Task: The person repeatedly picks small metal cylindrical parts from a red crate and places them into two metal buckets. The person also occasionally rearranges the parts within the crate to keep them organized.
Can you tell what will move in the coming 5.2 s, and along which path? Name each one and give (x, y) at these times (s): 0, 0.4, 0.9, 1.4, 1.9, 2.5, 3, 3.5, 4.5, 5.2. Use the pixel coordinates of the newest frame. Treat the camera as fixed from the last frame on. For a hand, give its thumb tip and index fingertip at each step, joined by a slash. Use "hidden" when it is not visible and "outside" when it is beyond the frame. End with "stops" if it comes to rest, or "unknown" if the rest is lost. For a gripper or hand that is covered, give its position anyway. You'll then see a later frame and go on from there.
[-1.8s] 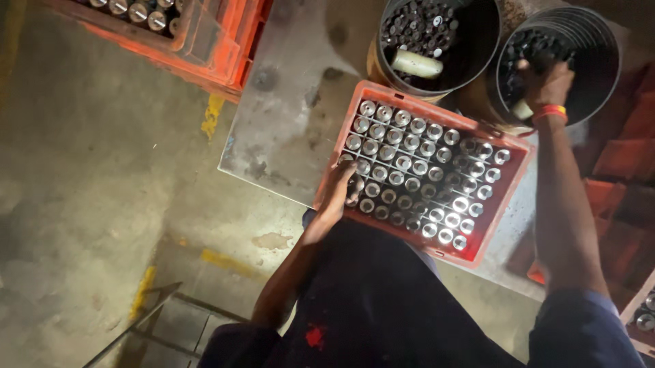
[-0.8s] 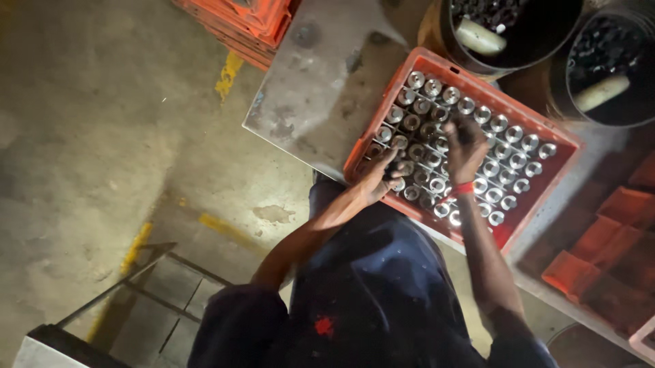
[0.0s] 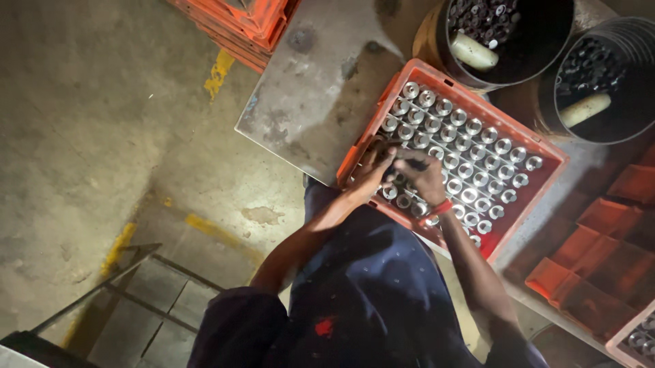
cream plastic cylindrical tool: (585, 109) (585, 109) (585, 109) (585, 109) (585, 109) (587, 98) (588, 89) (504, 176) (490, 240) (489, 235)
handful of small black caps: (390, 172) (377, 169) (384, 161) (373, 169) (404, 164) hidden hidden hidden hidden hidden
left hand: (392, 152)/(396, 149) (381, 149)/(390, 154) (390, 154)/(392, 146) (369, 143)/(377, 149) (401, 153)/(409, 153) (375, 114)/(352, 95) (374, 101)/(353, 100) (377, 102)/(359, 101) (380, 87)/(354, 82) (379, 86)/(358, 88)
right hand: (397, 162)/(397, 152) (428, 98)/(428, 92) (395, 153)/(394, 142) (411, 85)/(407, 81) (419, 151)/(403, 153) (593, 54)/(606, 50) (579, 67)/(622, 66) (511, 181)/(521, 174) (509, 244)/(509, 218) (510, 237)/(509, 210)

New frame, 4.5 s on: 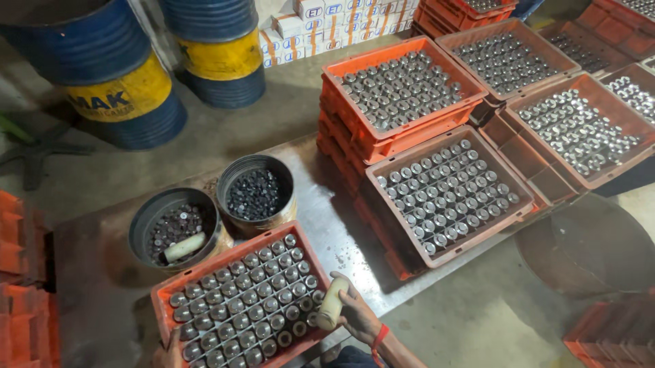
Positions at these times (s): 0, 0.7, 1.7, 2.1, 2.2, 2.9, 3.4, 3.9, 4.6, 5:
cream plastic cylindrical tool: (332, 304) (326, 303) (341, 295) (323, 319) (329, 306) (317, 304) (329, 292) (327, 266) (301, 262) (299, 245)
left hand: (184, 314)/(173, 330) (178, 318)/(176, 331) (172, 325)/(157, 335) (186, 337)/(169, 353) (196, 344)/(172, 359) (194, 365)/outside (197, 362)/outside stops
right hand: (341, 291)/(332, 275) (335, 288)/(325, 272) (340, 296)/(352, 264) (332, 321)/(326, 304) (332, 311)/(330, 291) (333, 308)/(323, 292) (336, 296)/(333, 279) (329, 272)/(328, 263) (308, 259)/(306, 244) (311, 249)/(307, 233)

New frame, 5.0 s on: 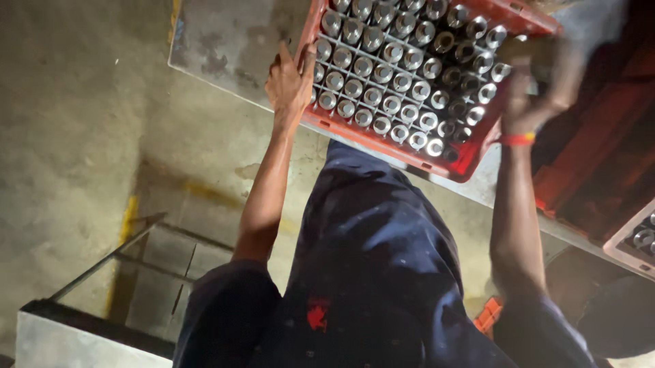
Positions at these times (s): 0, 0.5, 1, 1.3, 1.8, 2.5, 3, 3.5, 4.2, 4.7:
cream plastic cylindrical tool: (530, 53) (565, 34) (565, 27) outside (488, 27) (488, 69) (485, 88) (469, 110) (446, 141) (413, 102)
left hand: (312, 49)/(285, 41) (313, 48)/(287, 41) (318, 51)/(291, 41) (319, 50)/(292, 40) (320, 51)/(294, 41) (321, 46)/(296, 40) (320, 46)/(295, 37) (320, 45)/(292, 35) (323, 43)/(298, 34) (324, 42)/(300, 33)
right hand: (517, 69)/(547, 46) (550, 35)/(593, 14) (545, 28)/outside (514, 13)/outside (484, 32)/(509, 6) (481, 71)/(511, 46) (472, 92)/(492, 75) (457, 120)/(476, 104) (437, 143)/(451, 127) (420, 114)/(428, 89)

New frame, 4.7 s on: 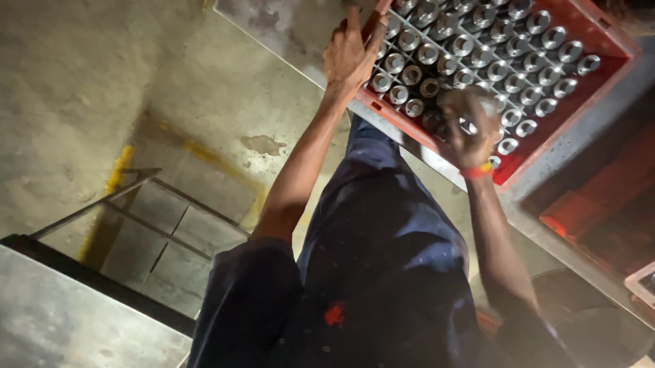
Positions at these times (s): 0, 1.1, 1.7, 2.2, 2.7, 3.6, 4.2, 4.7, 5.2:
cream plastic cylindrical tool: (464, 103) (509, 94) (523, 50) (507, 48) (506, 18) (559, 10) outside (489, 12) (468, 38)
left hand: (382, 21)/(356, 6) (385, 53)/(366, 29) (375, 35)/(353, 11) (377, 38)/(357, 16) (377, 37)/(356, 15) (381, 39)/(359, 18) (387, 39)/(368, 17) (392, 43)/(373, 21) (389, 42)/(371, 22)
right hand: (466, 117)/(484, 93) (486, 101)/(531, 84) (505, 56)/(548, 30) (496, 53)/(530, 30) (503, 18)/outside (557, 9)/outside outside (490, 5)/outside (471, 37)/(504, 4)

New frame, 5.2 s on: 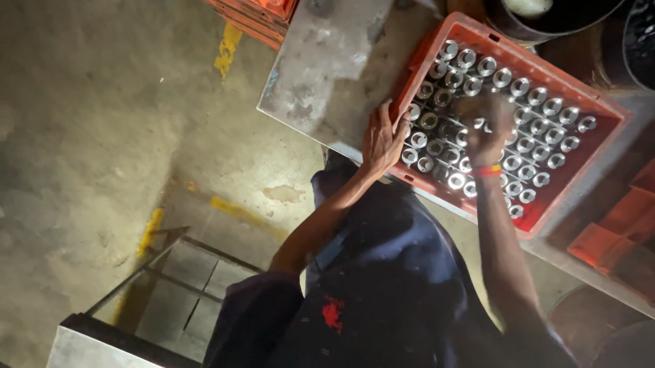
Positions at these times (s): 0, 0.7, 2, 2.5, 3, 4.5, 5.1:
cream plastic cylindrical tool: (479, 109) (475, 124) (454, 171) (466, 150) (428, 135) (477, 81) (488, 53)
right hand: (481, 107)/(506, 84) (460, 131)/(482, 111) (443, 177)/(460, 166) (456, 155)/(477, 138) (430, 144)/(450, 126) (471, 85)/(498, 60) (483, 57)/(512, 28)

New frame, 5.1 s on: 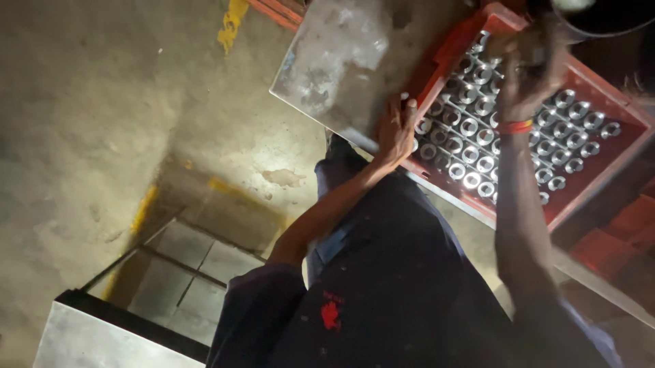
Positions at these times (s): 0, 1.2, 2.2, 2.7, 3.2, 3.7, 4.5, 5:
cream plastic cylindrical tool: (517, 47) (493, 167) (482, 169) (571, 83) outside hidden hidden hidden
left hand: (412, 103)/(406, 95) (376, 91)/(370, 86) (418, 125)/(411, 101) (582, 103)/(574, 59) outside (381, 135)/(387, 125) (394, 143)/(390, 134) (405, 150)/(401, 138)
right hand: (510, 50)/(546, 21) (500, 162)/(531, 158) (492, 161)/(520, 155) (520, 185)/(530, 175) (488, 181)/(494, 172) (455, 167)/(460, 154) (414, 159)/(416, 147) (429, 164)/(439, 153)

